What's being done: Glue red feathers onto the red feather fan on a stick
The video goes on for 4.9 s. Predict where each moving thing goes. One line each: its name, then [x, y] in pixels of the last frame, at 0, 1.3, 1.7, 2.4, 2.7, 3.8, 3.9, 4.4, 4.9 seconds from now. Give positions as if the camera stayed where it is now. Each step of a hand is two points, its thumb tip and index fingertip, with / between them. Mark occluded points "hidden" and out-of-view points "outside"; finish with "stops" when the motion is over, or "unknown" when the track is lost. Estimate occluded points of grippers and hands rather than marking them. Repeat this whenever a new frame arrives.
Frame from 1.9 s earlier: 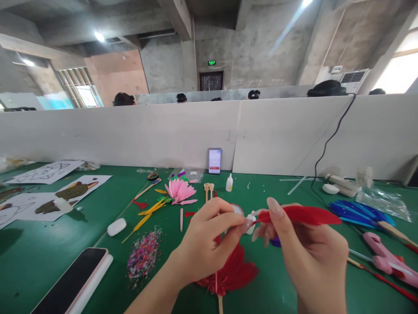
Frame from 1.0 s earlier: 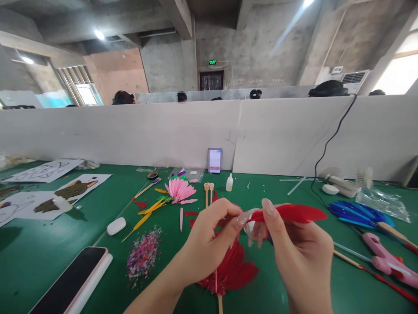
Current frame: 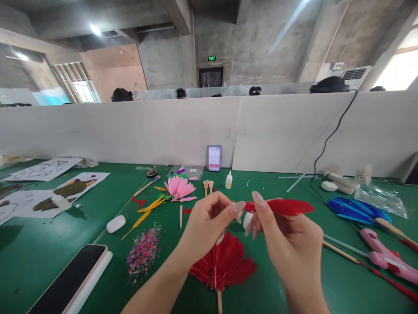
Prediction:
single red feather: [278, 207] [281, 211] [277, 219] [371, 286] hidden hidden hidden hidden hidden
left hand: [241, 203]/[232, 216] [239, 209]/[233, 218] [239, 242]/[236, 257] [152, 239]/[155, 260] [147, 241]/[144, 248] unknown
right hand: [254, 200]/[252, 224] [254, 207]/[248, 217] [253, 225]/[258, 247] [332, 278]/[328, 308] unknown

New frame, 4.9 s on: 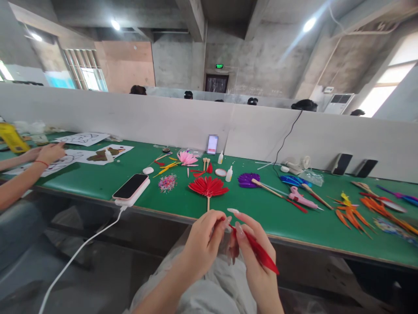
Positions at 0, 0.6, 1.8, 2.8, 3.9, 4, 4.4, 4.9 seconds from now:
left hand: [225, 220]/[228, 226] [228, 222]/[228, 228] [227, 221]/[227, 228] [225, 218]/[226, 227] [228, 221]/[230, 232] [226, 221]/[230, 232] [223, 219]/[227, 234] [226, 222]/[229, 236]
right hand: [239, 230]/[233, 216] [240, 230]/[233, 215] [239, 231]/[234, 215] [242, 229]/[244, 209] [245, 228]/[246, 213] [245, 228]/[245, 214] [244, 228]/[245, 215] [247, 230]/[246, 217]

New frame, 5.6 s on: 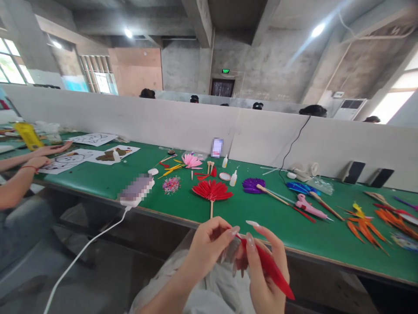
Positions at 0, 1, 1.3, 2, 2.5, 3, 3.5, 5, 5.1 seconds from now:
single red feather: [266, 262] [271, 260] [256, 243] [245, 248] [248, 252] [248, 250] [252, 250] [247, 252] [249, 252]
left hand: [239, 228]/[232, 238] [241, 281]/[231, 269] [242, 280]/[241, 278] [219, 224]/[218, 221] [217, 228]/[221, 221] [215, 230]/[221, 222] [223, 230]/[224, 224] [218, 232]/[222, 219] [217, 232]/[222, 220]
right hand: [250, 240]/[254, 229] [251, 248]/[240, 230] [239, 236]/[230, 222] [229, 240]/[226, 220] [230, 244]/[230, 223] [238, 242]/[235, 222] [238, 234]/[241, 224] [235, 235]/[237, 226] [235, 235]/[237, 226]

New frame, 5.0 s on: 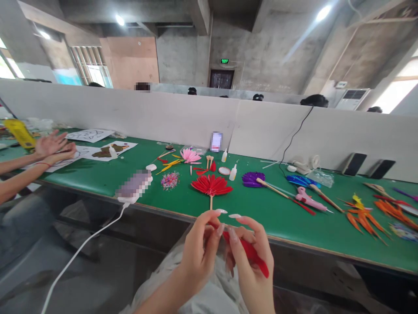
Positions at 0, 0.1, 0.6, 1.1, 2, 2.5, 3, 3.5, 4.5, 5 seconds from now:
single red feather: [248, 249] [249, 250] [248, 250] [250, 251] [249, 251] [251, 250] [243, 247] [256, 240] [256, 257] [266, 247]
left hand: [217, 230]/[221, 216] [216, 230]/[221, 217] [214, 228]/[224, 216] [210, 227]/[220, 215] [212, 224]/[219, 211] [216, 227]/[214, 210] [211, 220]/[213, 210] [218, 226]/[224, 231] [228, 282]/[228, 291] [220, 246]/[223, 257]
right hand: [234, 233]/[236, 223] [235, 233]/[237, 223] [234, 232]/[236, 224] [234, 231]/[237, 224] [235, 232]/[238, 224] [237, 230]/[241, 220] [226, 238]/[226, 232] [238, 230]/[233, 230] [243, 264]/[244, 272] [246, 246]/[243, 256]

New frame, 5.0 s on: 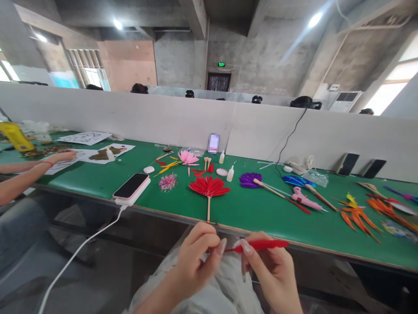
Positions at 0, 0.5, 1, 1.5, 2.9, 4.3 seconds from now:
single red feather: [260, 245] [265, 245] [263, 235] [255, 224] [248, 244] [248, 246]
left hand: [216, 245]/[219, 255] [199, 223]/[203, 225] [176, 184]/[174, 193] [201, 199]/[209, 204] [213, 215]/[217, 226] [217, 216]/[219, 224]
right hand: [242, 245]/[238, 254] [246, 236]/[242, 240] [244, 226]/[242, 235] [242, 215]/[236, 224] [233, 234]/[229, 234] [237, 237]/[232, 232]

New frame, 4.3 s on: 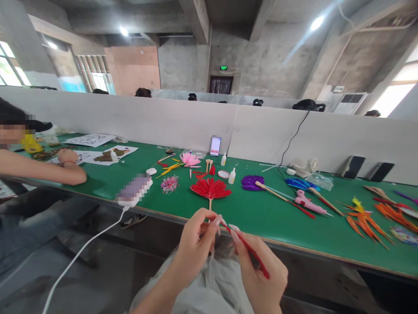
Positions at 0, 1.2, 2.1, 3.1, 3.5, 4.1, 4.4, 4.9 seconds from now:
single red feather: [249, 249] [247, 248] [246, 248] [222, 244] [218, 237] [220, 232] [221, 233] [224, 231]
left hand: [218, 218]/[220, 226] [217, 216]/[219, 227] [215, 213]/[217, 227] [202, 213]/[206, 231] [209, 210]/[212, 227] [218, 210]/[214, 228] [205, 213]/[208, 230] [213, 218]/[220, 222]
right hand: [237, 240]/[233, 234] [239, 241]/[231, 235] [234, 239]/[230, 236] [215, 240]/[215, 257] [221, 240]/[218, 252] [225, 240]/[221, 248] [228, 238]/[226, 251] [229, 235]/[227, 248]

